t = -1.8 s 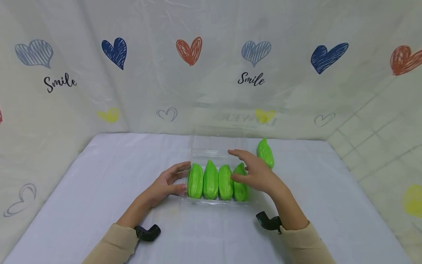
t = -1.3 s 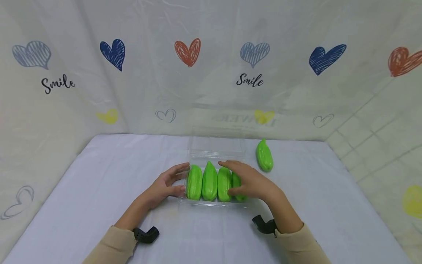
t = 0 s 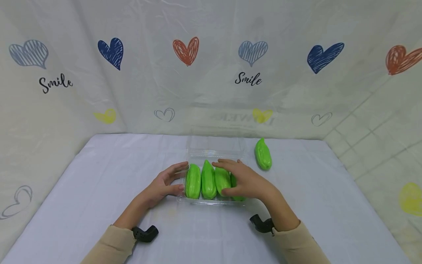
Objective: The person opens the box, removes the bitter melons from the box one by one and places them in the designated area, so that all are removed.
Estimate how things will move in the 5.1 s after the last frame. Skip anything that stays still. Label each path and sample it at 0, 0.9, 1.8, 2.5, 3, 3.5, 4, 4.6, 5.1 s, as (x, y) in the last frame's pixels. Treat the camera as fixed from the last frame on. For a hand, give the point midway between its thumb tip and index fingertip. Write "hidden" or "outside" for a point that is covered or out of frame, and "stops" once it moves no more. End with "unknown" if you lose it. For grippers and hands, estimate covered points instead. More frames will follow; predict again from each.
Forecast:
green bitter melon: (223, 181) (222, 179) (219, 174) (220, 172) (222, 169) (225, 166) (230, 162) (240, 156) (245, 150)
right hand: (226, 179) (222, 177) (222, 180) (223, 178) (225, 175) (228, 172) (233, 169) (243, 162) (250, 156)

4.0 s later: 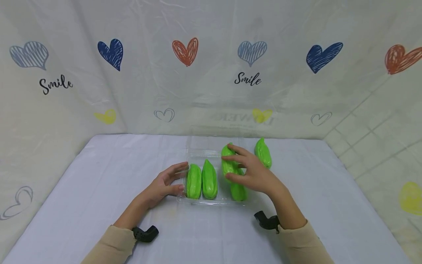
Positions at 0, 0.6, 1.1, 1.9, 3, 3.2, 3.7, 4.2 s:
green bitter melon: (229, 162) (240, 156) (245, 150) (259, 150) (274, 146) (275, 146) (279, 146) (281, 146)
right hand: (233, 169) (243, 162) (249, 156) (264, 153) (279, 148) (280, 147) (284, 147) (286, 146)

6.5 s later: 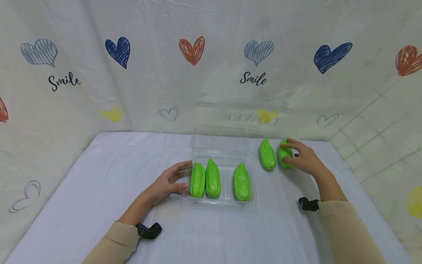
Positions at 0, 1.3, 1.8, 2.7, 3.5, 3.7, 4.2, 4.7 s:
green bitter melon: (242, 183) (242, 183) (242, 183) (242, 183) (237, 178) (234, 176) (231, 176) (230, 176)
right hand: (291, 153) (271, 161) (260, 171) (246, 184) (238, 186) (238, 185) (232, 183) (232, 184)

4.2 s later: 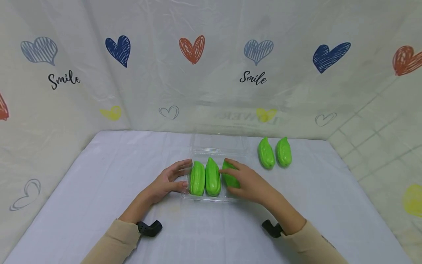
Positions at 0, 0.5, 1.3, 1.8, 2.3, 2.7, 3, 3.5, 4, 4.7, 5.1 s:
green bitter melon: (231, 175) (229, 175) (232, 170) (236, 167) (240, 164) (245, 161) (250, 159) (256, 156) (264, 153) (278, 149) (287, 149)
right hand: (232, 182) (232, 182) (235, 177) (238, 174) (242, 172) (247, 169) (251, 167) (258, 163) (266, 159) (280, 153) (290, 150)

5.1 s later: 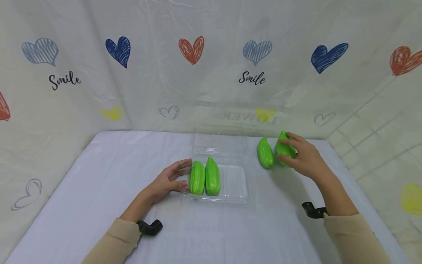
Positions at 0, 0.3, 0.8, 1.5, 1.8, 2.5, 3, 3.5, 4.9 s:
green bitter melon: (286, 148) (292, 148) (299, 149) (303, 149) (304, 151) stops
right hand: (289, 150) (294, 149) (301, 149) (306, 148) (308, 149) (307, 152) (307, 152) (309, 150) (279, 148)

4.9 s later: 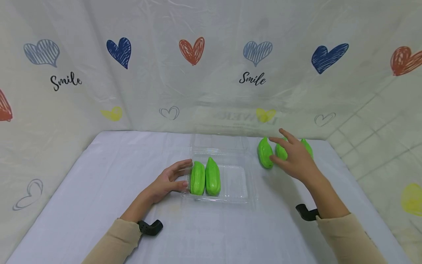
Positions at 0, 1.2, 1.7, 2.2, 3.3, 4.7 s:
right hand: (279, 148) (249, 161) (235, 165) (224, 171) (216, 181) (221, 181)

